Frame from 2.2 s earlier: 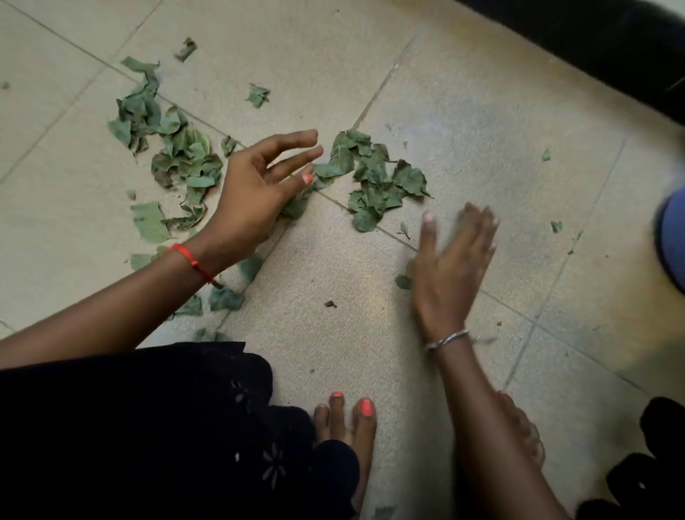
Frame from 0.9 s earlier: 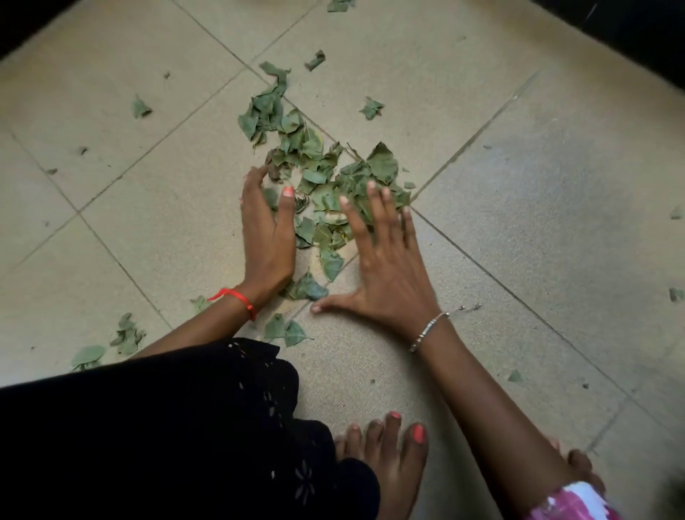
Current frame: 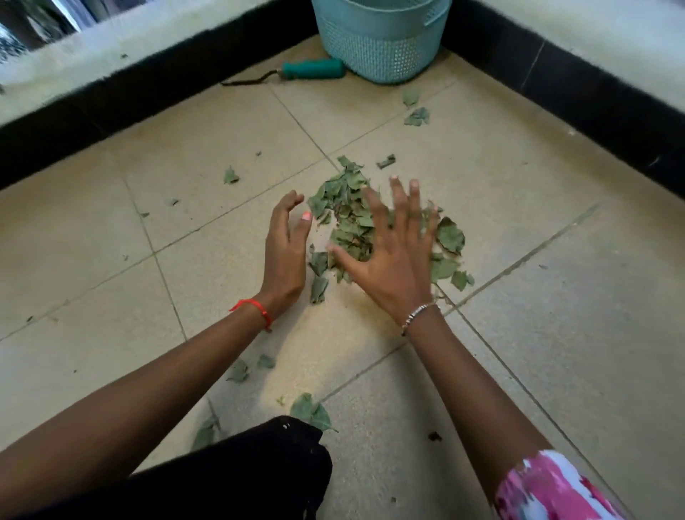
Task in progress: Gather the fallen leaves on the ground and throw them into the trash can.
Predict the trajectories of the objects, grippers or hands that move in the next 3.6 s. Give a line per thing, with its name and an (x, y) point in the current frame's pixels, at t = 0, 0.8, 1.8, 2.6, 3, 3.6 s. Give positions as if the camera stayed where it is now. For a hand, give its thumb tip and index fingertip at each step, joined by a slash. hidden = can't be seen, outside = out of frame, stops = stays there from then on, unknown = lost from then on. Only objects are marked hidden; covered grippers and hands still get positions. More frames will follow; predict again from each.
large pile of green leaves: (359, 220) (360, 241) (357, 242) (359, 255) (356, 251) (342, 265)
left hand: (306, 212)/(303, 192) (327, 158)/(318, 134) (273, 176)/(244, 160) (347, 214)/(338, 189) (362, 213)/(368, 204) (343, 208)/(361, 213)
right hand: (330, 240)/(372, 180) (398, 121)/(409, 111) (341, 188)/(336, 162) (378, 246)/(407, 207) (341, 276)/(377, 194) (319, 317)/(348, 213)

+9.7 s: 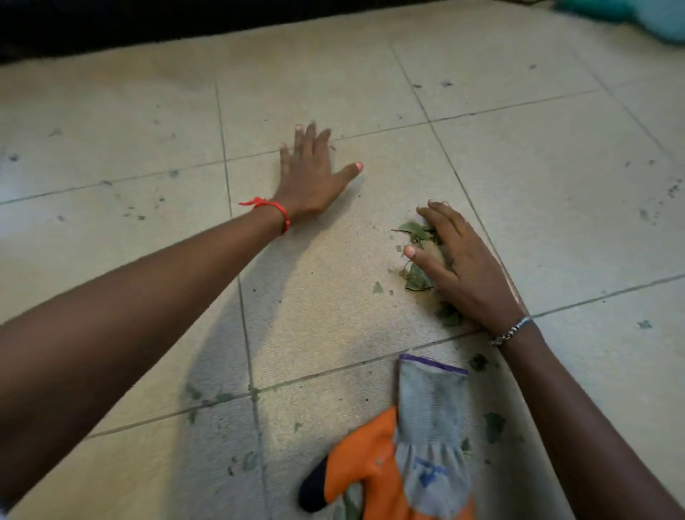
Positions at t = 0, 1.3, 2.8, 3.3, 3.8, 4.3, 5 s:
small handful of green leaves: (425, 263) (481, 313) (539, 255) (504, 290) (491, 292) (456, 278) (473, 307)
left hand: (357, 165)/(328, 130) (496, 260)/(502, 259) (472, 230)/(512, 248) (495, 247)/(528, 257) (504, 241)/(518, 258) (467, 227)/(480, 244) (482, 256)/(500, 274)
right hand: (411, 246)/(416, 207) (468, 369)/(525, 301) (515, 225)/(511, 250) (500, 269)/(496, 266) outside (464, 325)/(475, 277) (537, 367)/(525, 354)

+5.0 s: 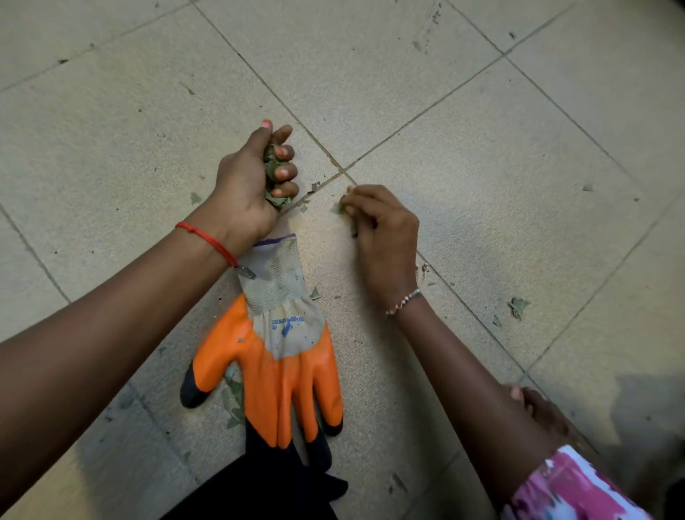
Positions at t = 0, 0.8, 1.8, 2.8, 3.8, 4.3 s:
small handful of green leaves: (274, 174) (351, 233) (272, 195) (261, 191) outside outside
left hand: (271, 124)/(288, 134) (360, 185)/(370, 202) (282, 149)/(288, 159) (266, 143)/(271, 156) outside unknown
right hand: (356, 208)/(345, 201) (479, 254)/(495, 225) (324, 252)/(364, 198) (346, 220)/(330, 210) outside unknown

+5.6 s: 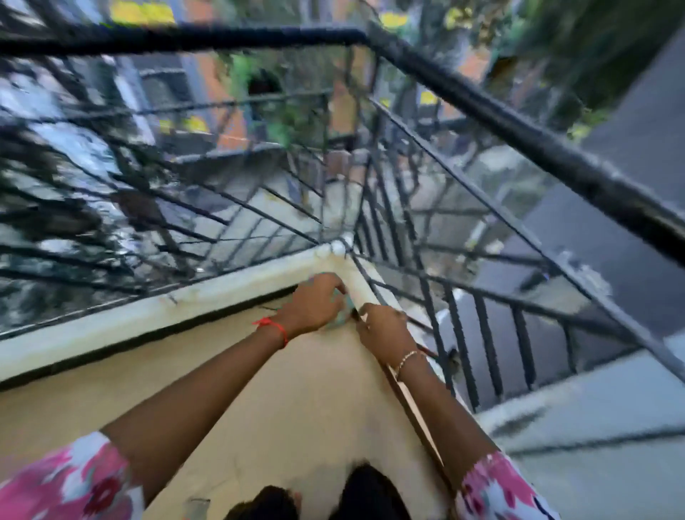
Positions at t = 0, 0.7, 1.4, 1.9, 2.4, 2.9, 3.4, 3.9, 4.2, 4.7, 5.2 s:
left hand: (340, 300)/(342, 293) outside outside outside outside outside outside outside outside outside outside
right hand: (365, 324)/(361, 313) (151, 517)/outside outside outside outside outside outside outside outside outside outside

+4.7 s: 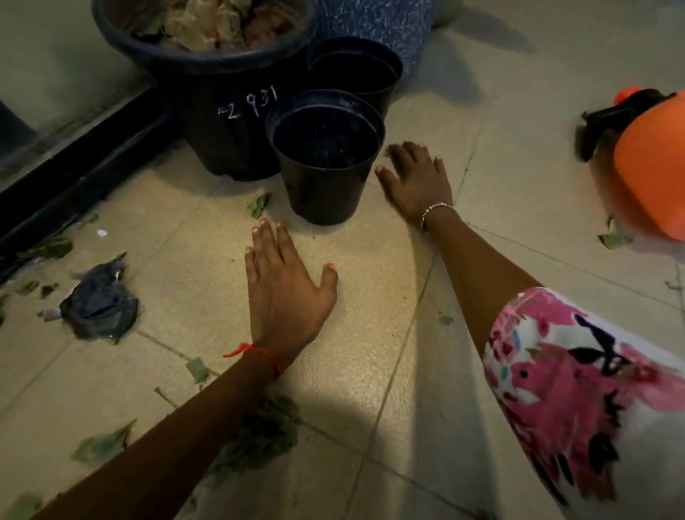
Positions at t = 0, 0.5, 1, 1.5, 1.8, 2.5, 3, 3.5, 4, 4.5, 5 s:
bunch of green leaf scraps: (255, 434) (255, 434) (255, 434) (255, 434) (180, 445) (171, 446) (160, 433) (160, 433) (153, 439) outside outside
crumpled black plastic scrap: (100, 303) (100, 303) (100, 303) (100, 303) (100, 303) (91, 305) (98, 337) (98, 337) (145, 349) outside hidden
left hand: (330, 260)/(273, 213) (324, 264)/(267, 212) (300, 259)/(288, 220) (193, 364)/(206, 319) (89, 442)/(42, 408) (156, 303)/(100, 267) (94, 235)/(62, 226) (39, 269)/(17, 266) (133, 296)/(155, 283) (52, 418)/(84, 396) outside
right hand: (380, 166)/(392, 144) (368, 234)/(382, 212) (370, 242)/(365, 229) (281, 317)/(286, 279) (166, 441)/(186, 366) (130, 489)/(174, 364) (142, 474)/(185, 355) (149, 465)/(194, 353) (139, 346)/(177, 280) (42, 485)/(27, 445) outside

